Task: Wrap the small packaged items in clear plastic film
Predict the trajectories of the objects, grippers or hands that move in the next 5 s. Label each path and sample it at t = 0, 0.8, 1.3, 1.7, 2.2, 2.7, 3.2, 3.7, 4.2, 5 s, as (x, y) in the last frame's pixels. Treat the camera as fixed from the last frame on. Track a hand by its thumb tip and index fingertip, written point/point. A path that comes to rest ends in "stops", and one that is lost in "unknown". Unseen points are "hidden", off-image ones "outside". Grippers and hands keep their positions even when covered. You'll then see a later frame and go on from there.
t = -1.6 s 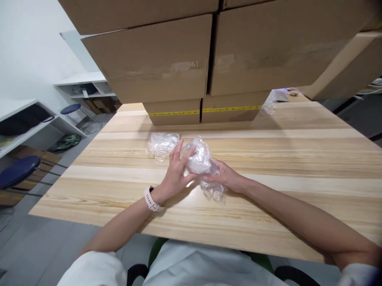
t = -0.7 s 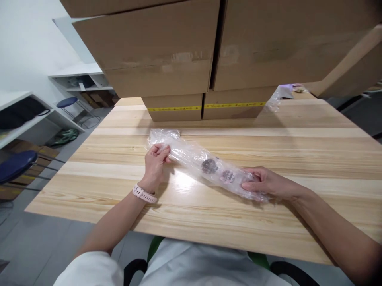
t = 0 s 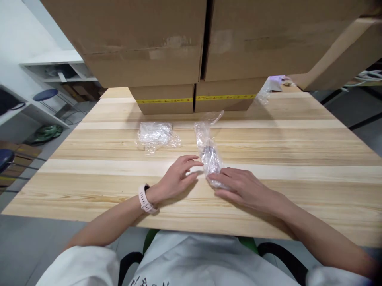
clear plastic film sheet: (209, 155) (225, 165) (219, 165) (209, 167) (206, 166) (193, 170) (190, 171) (181, 172) (181, 172) (188, 173)
small dark round packet: (208, 153) (214, 156) (209, 156) (194, 156) (184, 158) (163, 163) (160, 164) (158, 167) stops
small pink round packet: hidden hidden hidden hidden hidden (162, 182) (155, 185) (147, 188) (147, 188) (157, 193)
left hand: (198, 174)/(204, 166) (220, 185)/(230, 177) (220, 178)/(228, 177) (198, 183)/(191, 180) (209, 193)/(200, 180) (159, 185)/(151, 186) (175, 196)/(165, 194) (123, 176)/(118, 186) (133, 192)/(128, 188) (152, 196)/(159, 181)
right hand: (219, 189)/(209, 179) (241, 152)/(244, 154) (223, 163)/(212, 153) (219, 166)/(211, 157) (217, 167)/(211, 157) stops

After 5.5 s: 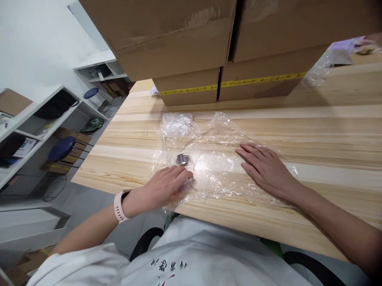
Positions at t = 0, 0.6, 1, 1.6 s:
clear plastic film sheet: (209, 164) (209, 164) (209, 164) (218, 161)
small dark round packet: (183, 160) (183, 160) (185, 159) (203, 144)
small pink round packet: (173, 166) (168, 149) hidden hidden
left hand: (183, 186)/(189, 182) (174, 157)/(180, 146) (183, 166)/(189, 155) (199, 134)/(203, 122)
right hand: (243, 163)/(235, 151) (243, 163)/(235, 151) (242, 163)/(235, 151) (247, 175)/(242, 142)

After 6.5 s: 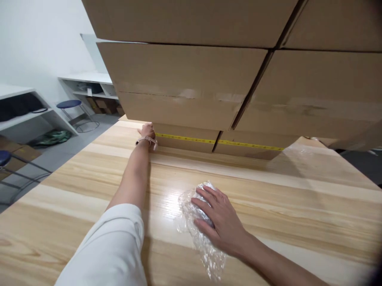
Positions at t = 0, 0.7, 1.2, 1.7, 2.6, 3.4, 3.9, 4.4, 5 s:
clear plastic film sheet: (200, 222) (200, 222) (212, 253) (251, 227) (241, 216) (242, 221) (244, 223) (234, 236) (241, 240)
red and gold snack bar with brown packet: hidden hidden hidden hidden hidden hidden hidden (233, 273) (240, 284)
purple snack packet: hidden (157, 175) (168, 182) stops
clear plastic film wrapping: hidden (160, 171) (171, 180) stops
right hand: (196, 219)/(190, 202) (194, 223)/(190, 202) (238, 272)/(233, 259) unknown

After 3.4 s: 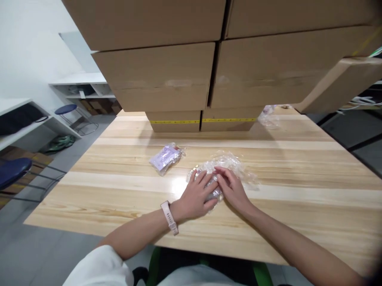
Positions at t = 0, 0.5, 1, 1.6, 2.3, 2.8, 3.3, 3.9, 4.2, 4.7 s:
clear plastic film sheet: (220, 172) (221, 174) (213, 182) (217, 182) (231, 191) (228, 188) (216, 178) (221, 181) (224, 185) (223, 194)
red and gold snack bar with brown packet: hidden hidden (208, 195) (210, 197) (217, 190) (212, 185) (219, 193) (219, 193) (219, 193) (216, 194)
right hand: (217, 175)/(214, 168) (218, 177)/(215, 170) (228, 174)/(223, 164) (219, 178)/(214, 168) (343, 241)/(333, 232) (219, 205)/(237, 177) (233, 215)/(231, 188) (233, 176)/(231, 165) (254, 215)/(257, 222) (224, 209)/(224, 202)

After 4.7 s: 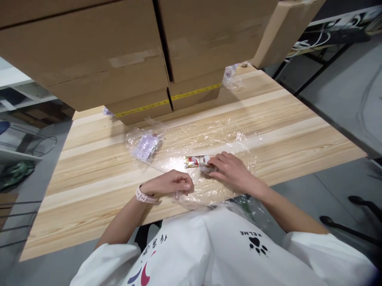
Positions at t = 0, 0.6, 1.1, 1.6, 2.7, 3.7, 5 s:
clear plastic film sheet: (206, 160) (200, 158) (201, 162) (202, 166) (210, 151) (207, 152) (226, 111)
red and gold snack bar with brown packet: (201, 163) (197, 163) (195, 172) (214, 161) (231, 157) (223, 151) (235, 111)
left hand: (194, 187)/(193, 192) (192, 180)/(192, 185) (191, 179)/(189, 185) (193, 179)/(191, 160) (195, 148)/(197, 148) (207, 150)/(205, 133) (200, 157)/(199, 143)
right hand: (211, 172)/(210, 167) (204, 172)/(208, 168) (203, 180)/(204, 178) (218, 164)/(230, 162) (231, 163)/(242, 163) (224, 152)/(225, 150) (230, 119)/(228, 112)

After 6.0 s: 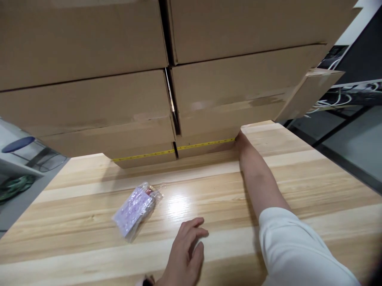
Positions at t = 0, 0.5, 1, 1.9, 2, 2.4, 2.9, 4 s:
purple snack packet: (135, 210) (135, 210) (150, 209) (157, 243) (160, 254) (160, 254) (165, 275) (201, 219)
clear plastic film wrapping: (138, 207) (138, 207) (153, 205) (160, 235) (162, 243) (160, 244) (188, 240) (187, 211)
left hand: (198, 244)/(209, 238) (199, 250)/(210, 243) (158, 217)/(149, 194) (163, 242)/(175, 214) (154, 224)/(177, 221) (148, 216)/(173, 215) (172, 274)/(178, 220) (102, 217)/(101, 208)

